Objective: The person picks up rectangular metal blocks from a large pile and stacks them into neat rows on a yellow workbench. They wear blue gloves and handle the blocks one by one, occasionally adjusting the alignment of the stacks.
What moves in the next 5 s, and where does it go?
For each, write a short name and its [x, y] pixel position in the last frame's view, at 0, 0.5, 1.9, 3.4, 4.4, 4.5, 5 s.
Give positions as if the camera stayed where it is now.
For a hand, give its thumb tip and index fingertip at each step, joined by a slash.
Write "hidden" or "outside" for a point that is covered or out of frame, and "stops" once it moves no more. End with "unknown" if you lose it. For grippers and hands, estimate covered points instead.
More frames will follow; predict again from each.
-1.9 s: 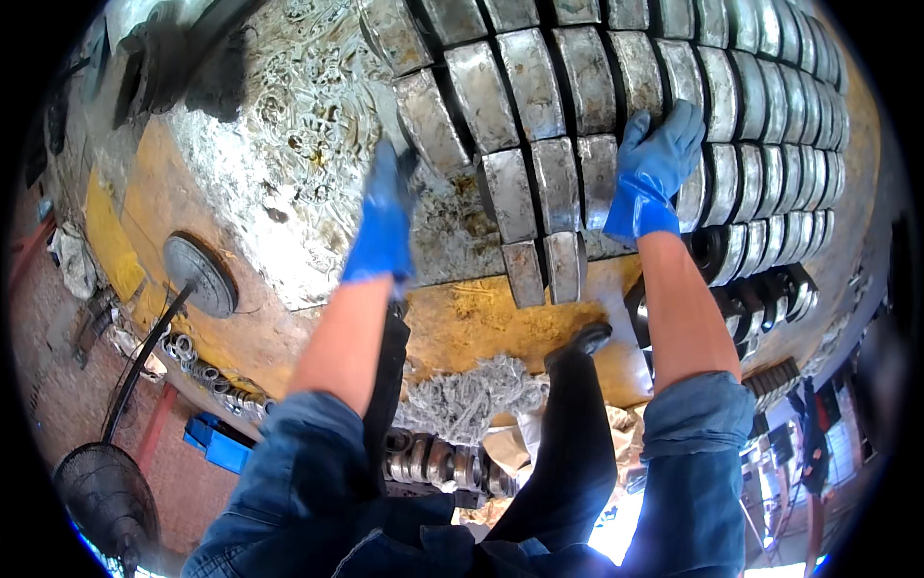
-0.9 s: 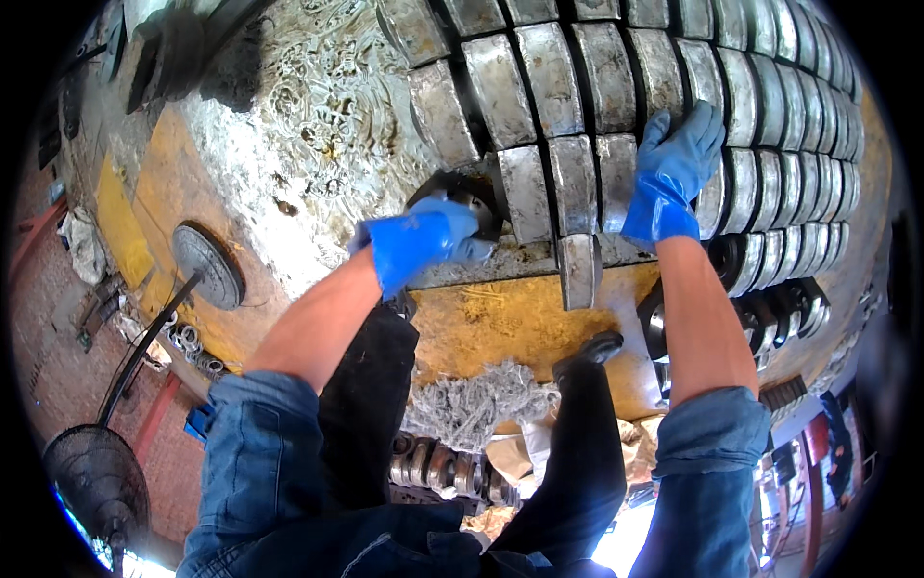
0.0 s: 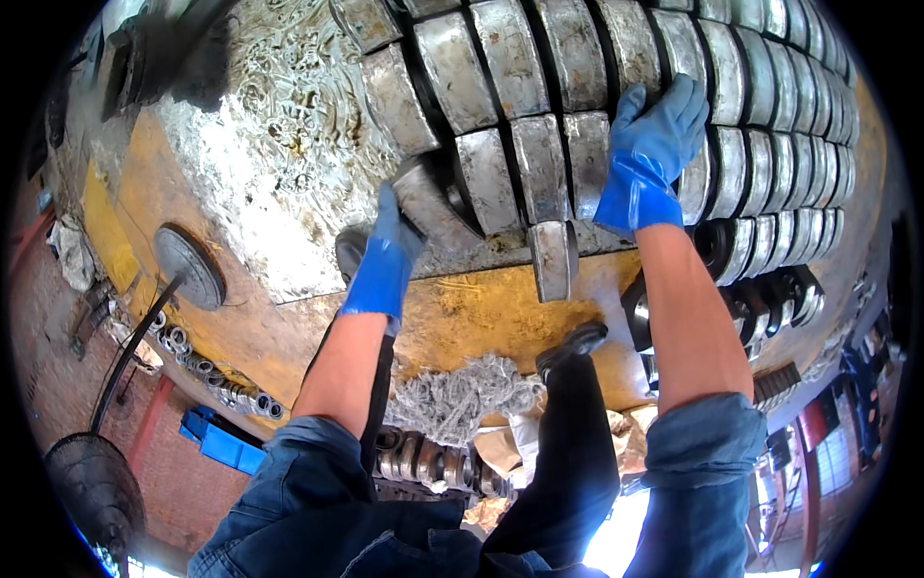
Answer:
rectangular steel block with bore: [552, 260] [552, 260] [330, 20] [321, 30] stops
rectangular steel block with bore: hidden hidden hidden [689, 356] [683, 348] [685, 350] [700, 376]
rectangular steel block with bore: hidden hidden hidden [687, 395] [668, 357] stops
left hand: [385, 183]/[420, 171] [508, 260]/[510, 248] [351, 61]/[338, 21] [669, 313]/[643, 282] [668, 298]/[637, 277] [669, 301]/[637, 280] [685, 317]/[668, 306]
right hand: [641, 87]/[679, 85] [639, 89]/[682, 82] [639, 97]/[687, 83] [627, 402]/[635, 387] [656, 356]/[665, 360] stops

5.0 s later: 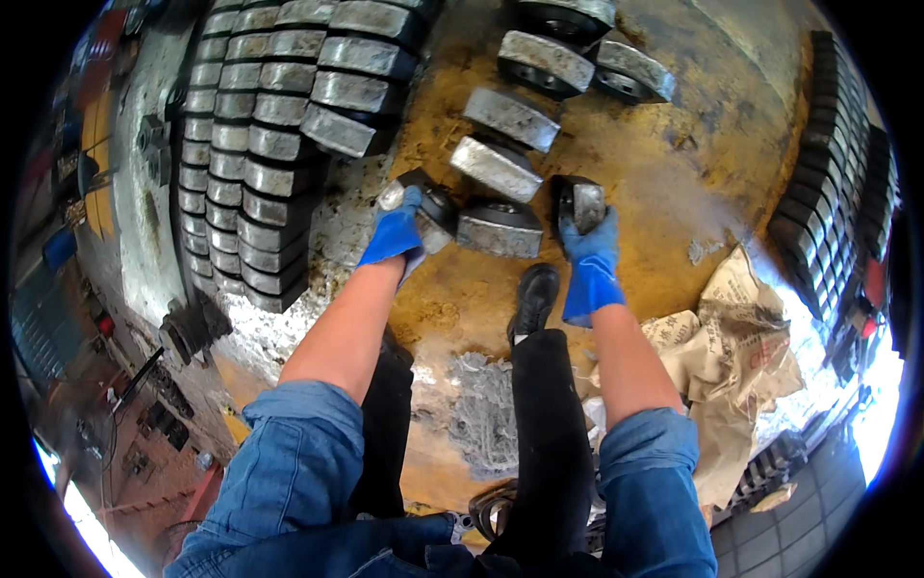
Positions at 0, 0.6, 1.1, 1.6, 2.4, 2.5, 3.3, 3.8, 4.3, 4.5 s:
rectangular steel block with bore: [420, 211] [376, 197] [316, 311] [276, 346] [232, 295] stops
rectangular steel block with bore: [580, 207] [604, 202] [588, 216] stops
rectangular steel block with bore: [500, 230] [500, 230] [500, 230] [500, 230] [500, 230] [500, 230] [500, 230] [490, 222] [523, 207] [497, 227]
left hand: [416, 186]/[423, 195] [447, 170]/[443, 172] [372, 293]/[377, 292] [324, 344]/[326, 342] [249, 304]/[264, 285] [247, 302]/[256, 283] [321, 341]/[345, 329] [331, 373]/[348, 371] [371, 354]/[385, 348] [372, 362]/[390, 347]
right hand: [565, 221]/[611, 206] [612, 207]/[638, 188] [470, 331]/[484, 298] [265, 213]/[249, 191] [270, 207]/[262, 185] [266, 211]/[258, 190] [299, 278]/[286, 247] [504, 258]/[498, 199] [522, 236]/[525, 183] [497, 250]/[508, 207]

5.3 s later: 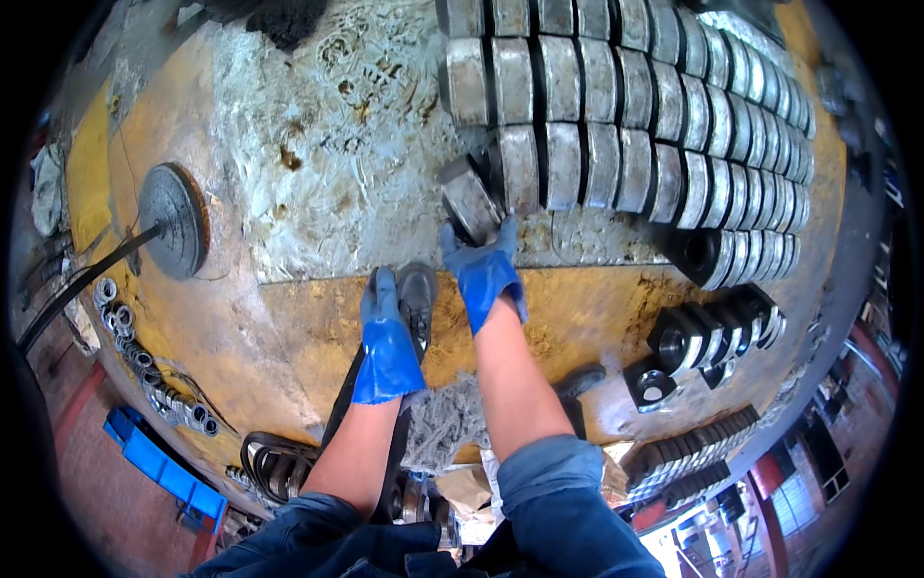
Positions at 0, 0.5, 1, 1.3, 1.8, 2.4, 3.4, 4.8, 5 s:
rectangular steel block with bore: [471, 199] [458, 194] [473, 176] [484, 164] stops
left hand: [382, 268]/[385, 266] [389, 196]/[405, 197] [427, 146]/[461, 150] [432, 88]/[417, 82] [499, 47]/[488, 9] [522, 42]/[515, 27] [640, 2]/outside [636, 10]/outside [635, 11]/outside
right hand: [507, 215]/[476, 208] [567, 205]/[560, 202] [687, 165]/[702, 159] [690, 170]/[703, 163] [682, 168]/[695, 160] [678, 146]/[688, 131] [634, 67]/[626, 61] [740, 88]/[739, 93] [747, 93]/[744, 96]

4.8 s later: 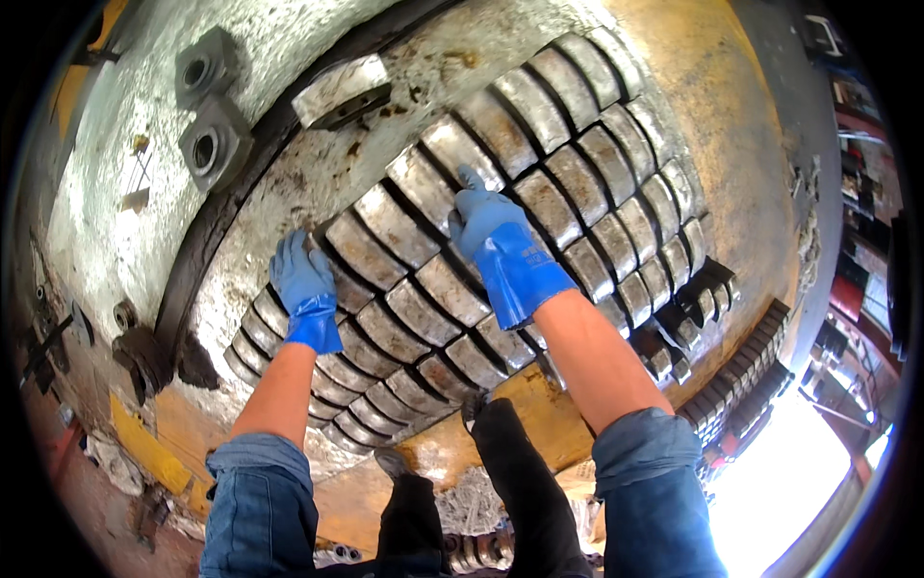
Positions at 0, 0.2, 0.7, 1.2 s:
right hand: [460, 211]/[469, 206] [480, 190]/[486, 183] [530, 127]/[539, 127] [588, 99]/[593, 101]

